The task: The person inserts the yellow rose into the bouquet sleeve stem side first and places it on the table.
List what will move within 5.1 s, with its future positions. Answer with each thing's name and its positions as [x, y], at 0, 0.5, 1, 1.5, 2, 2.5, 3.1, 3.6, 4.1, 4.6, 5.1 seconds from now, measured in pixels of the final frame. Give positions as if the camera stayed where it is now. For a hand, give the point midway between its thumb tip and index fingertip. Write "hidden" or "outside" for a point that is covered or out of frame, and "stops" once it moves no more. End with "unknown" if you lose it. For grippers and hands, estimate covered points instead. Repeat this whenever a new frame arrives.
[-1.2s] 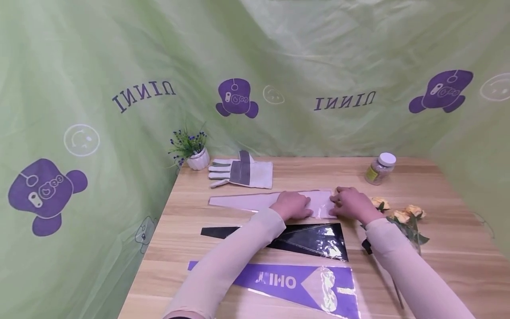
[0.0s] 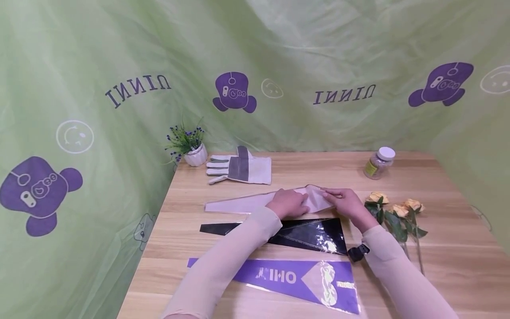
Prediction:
yellow rose: [380, 216] [380, 216] [380, 216] [380, 216] [380, 216] [380, 216] [380, 216] [380, 216] [380, 216] [382, 224] [387, 169]
left hand: [306, 207] [309, 204] [315, 206] [316, 204] [316, 203] [315, 196] [320, 197] [316, 196] stops
right hand: [324, 193] [335, 189] [331, 194] [330, 194] [327, 196] [326, 197] [322, 199] [322, 196] [382, 219] [380, 222] [389, 170]

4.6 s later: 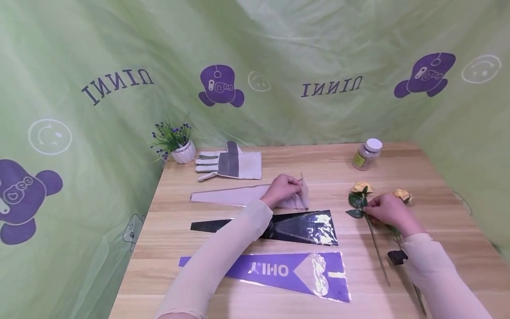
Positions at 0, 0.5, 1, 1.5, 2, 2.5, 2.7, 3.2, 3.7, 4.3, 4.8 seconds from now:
yellow rose: [369, 219] [366, 168] [365, 163] [359, 174] [351, 176] [343, 178] [343, 179] [334, 179] [329, 181] [323, 181] [321, 182]
left hand: [304, 190] [306, 189] [306, 189] [311, 189] [310, 188] [311, 188] [311, 188] [310, 187] [313, 186] [315, 184] [315, 182]
right hand: [368, 213] [376, 162] [370, 162] [367, 172] [366, 171] [360, 174] [359, 174] [350, 177] [344, 178] [337, 180] [333, 182]

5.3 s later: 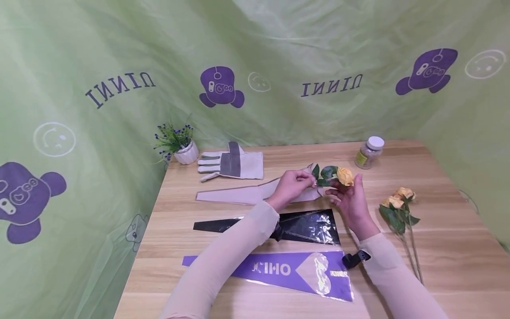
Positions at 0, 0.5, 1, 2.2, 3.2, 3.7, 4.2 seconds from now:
yellow rose: [320, 181] [319, 179] [319, 182] [279, 185] [275, 187] stops
left hand: [317, 181] [319, 182] [319, 182] [322, 181] [295, 195] [294, 194] [301, 241]
right hand: [348, 176] [338, 178] [334, 182] [330, 179] [321, 195] [328, 194] [330, 226]

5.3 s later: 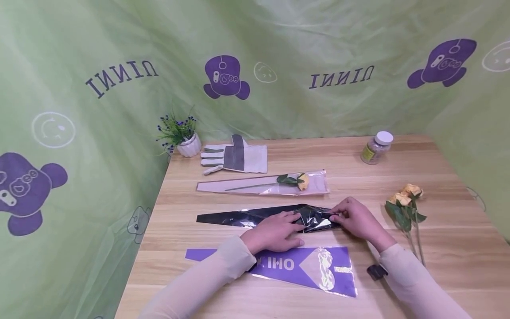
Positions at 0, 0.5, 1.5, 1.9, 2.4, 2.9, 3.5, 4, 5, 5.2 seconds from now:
yellow rose: [406, 226] [406, 226] [406, 226] [406, 226] [406, 226] [406, 226] [406, 226] [406, 226] [393, 224] [388, 225]
left hand: [305, 236] [304, 237] [321, 232] [320, 237] [319, 215] stops
right hand: [332, 217] [331, 206] [334, 212] [334, 213] [327, 218] [323, 218] [328, 215] unknown

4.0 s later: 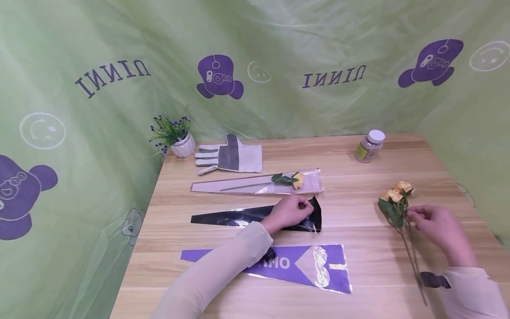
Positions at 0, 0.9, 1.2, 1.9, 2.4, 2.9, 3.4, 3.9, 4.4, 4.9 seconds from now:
yellow rose: [399, 225] [385, 221] [381, 222] [393, 189] [380, 188] [373, 198] [367, 201] [360, 200] [351, 202] [344, 203]

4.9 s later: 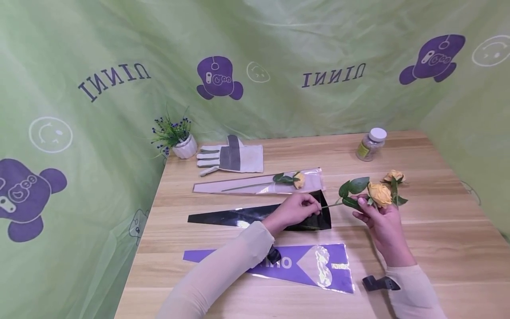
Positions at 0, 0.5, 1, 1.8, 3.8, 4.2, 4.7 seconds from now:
yellow rose: [343, 202] [339, 202] [333, 202] [328, 200] [324, 210] stops
right hand: [363, 198] [357, 198] [347, 202] [352, 196] [337, 209] [335, 206] [337, 204]

